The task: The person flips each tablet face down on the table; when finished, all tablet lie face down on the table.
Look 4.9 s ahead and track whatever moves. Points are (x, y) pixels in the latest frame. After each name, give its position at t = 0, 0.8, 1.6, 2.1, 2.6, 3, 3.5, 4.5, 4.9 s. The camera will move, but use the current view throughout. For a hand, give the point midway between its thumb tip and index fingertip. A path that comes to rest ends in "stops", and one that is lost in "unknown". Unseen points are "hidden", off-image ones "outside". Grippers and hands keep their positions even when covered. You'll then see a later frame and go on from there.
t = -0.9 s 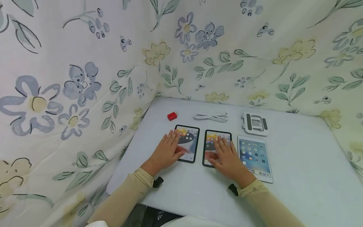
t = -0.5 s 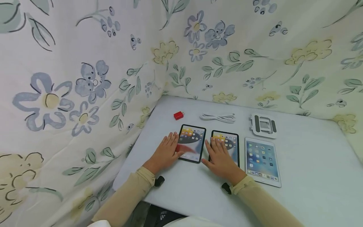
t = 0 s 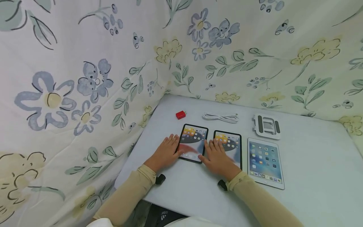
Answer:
gray tablet with black bezel: (192, 143) (192, 143) (197, 139) (192, 135) (183, 134) (177, 135) (182, 141) (186, 142) (187, 144)
left hand: (181, 144) (182, 146) (189, 145) (192, 139) (178, 134) (169, 134) (169, 141) (174, 144) (174, 143)
right hand: (201, 149) (197, 148) (204, 141) (192, 137) (178, 140) (175, 147) (181, 151) stops

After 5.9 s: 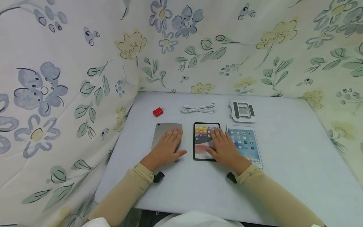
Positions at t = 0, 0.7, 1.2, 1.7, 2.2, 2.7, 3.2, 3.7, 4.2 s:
gray tablet with black bezel: (207, 141) (207, 141) (207, 141) (208, 141) (206, 135) (194, 133) (187, 134) (195, 138) (201, 140)
left hand: (184, 141) (195, 140) (195, 145) (195, 145) (202, 141) (191, 133) (177, 135) (183, 138) (188, 142)
right hand: (209, 140) (222, 140) (218, 142) (218, 137) (215, 128) (193, 129) (192, 146) (203, 148) (210, 150)

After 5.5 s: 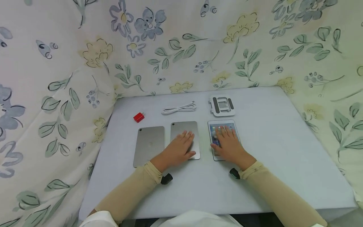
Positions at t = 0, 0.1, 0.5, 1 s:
left hand: (194, 144) (200, 145) (213, 147) (215, 146)
right hand: (214, 137) (222, 137) (235, 141) (233, 141)

